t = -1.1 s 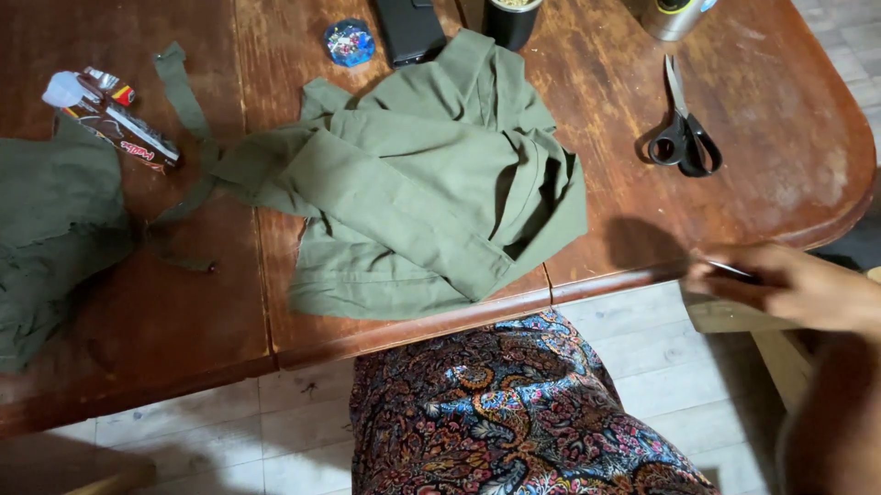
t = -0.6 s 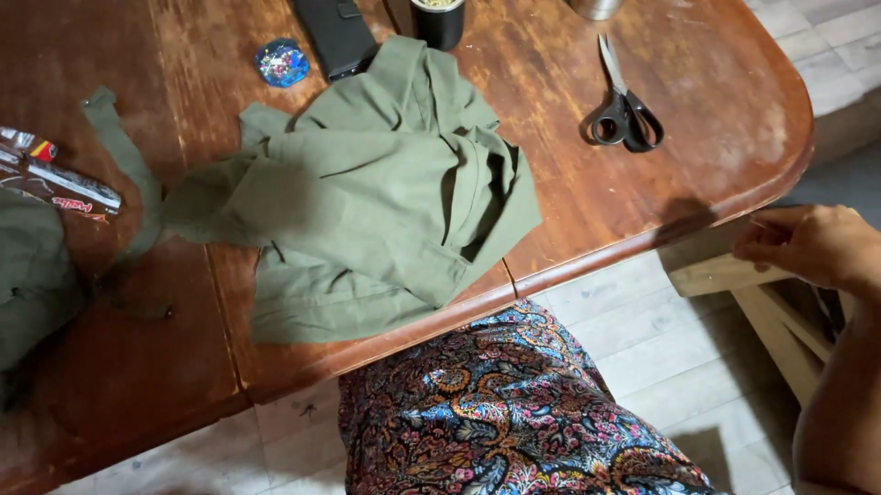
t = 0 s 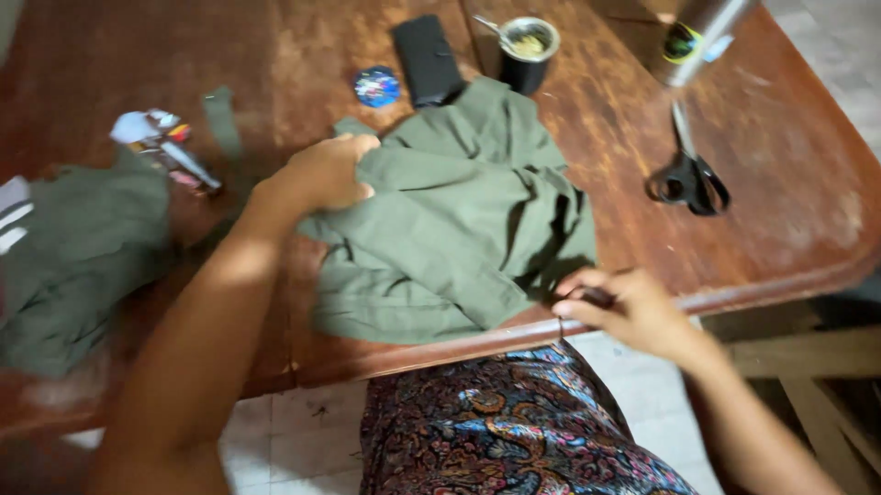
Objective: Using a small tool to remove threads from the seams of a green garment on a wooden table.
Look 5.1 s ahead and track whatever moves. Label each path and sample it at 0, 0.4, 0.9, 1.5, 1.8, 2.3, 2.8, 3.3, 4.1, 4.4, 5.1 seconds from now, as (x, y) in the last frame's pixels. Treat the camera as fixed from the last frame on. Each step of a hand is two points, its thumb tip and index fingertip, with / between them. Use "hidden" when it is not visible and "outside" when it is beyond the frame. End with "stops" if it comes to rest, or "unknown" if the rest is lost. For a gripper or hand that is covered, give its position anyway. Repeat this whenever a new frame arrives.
green garment: (447, 220) (444, 221) (459, 211) (455, 219) (464, 195) (438, 219) (444, 214) (442, 212) (451, 207) (451, 210) (445, 211)
small black thread snips: (592, 296) (559, 273) (766, 183) (697, 200) (730, 245) (623, 210) (614, 148) (617, 160) stops
left hand: (364, 194)/(377, 152) (338, 191)/(331, 160) (340, 159)/(357, 152) (367, 192)/(386, 156) (280, 147)/(275, 142) (302, 245)/(303, 228) (357, 298)/(359, 272) (409, 302)/(398, 285) (362, 258)/(356, 263) (364, 260)/(360, 258) (351, 245)/(346, 256)
right hand: (562, 313)/(556, 296) (529, 288)/(533, 265) (713, 163)/(730, 158) (644, 193)/(655, 181) (695, 224)/(689, 228) (595, 213)/(601, 193) (618, 162)/(628, 123) (695, 191)/(709, 190) (372, 264)/(380, 236) (369, 259)/(377, 236) (379, 202)/(393, 188)

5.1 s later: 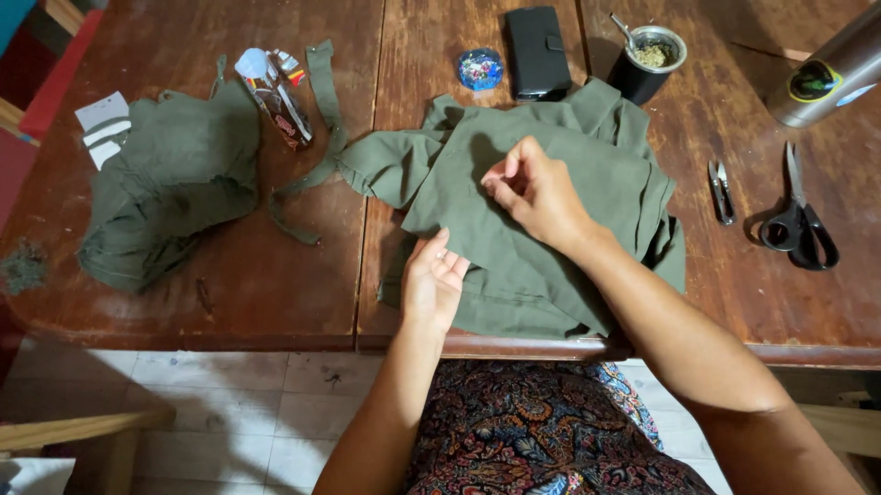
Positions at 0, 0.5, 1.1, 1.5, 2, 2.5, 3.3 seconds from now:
left hand: (448, 225)/(441, 235) (449, 215)/(442, 236) (443, 234)/(436, 230) (446, 228)/(423, 242) (446, 229)/(433, 222) (451, 228)/(438, 233) (436, 252)/(415, 233)
right hand: (488, 187)/(507, 175) (477, 186)/(491, 165) (452, 152)/(453, 132) (542, 131)/(544, 103) (590, 141)/(606, 112) outside (769, 227)/(807, 230)

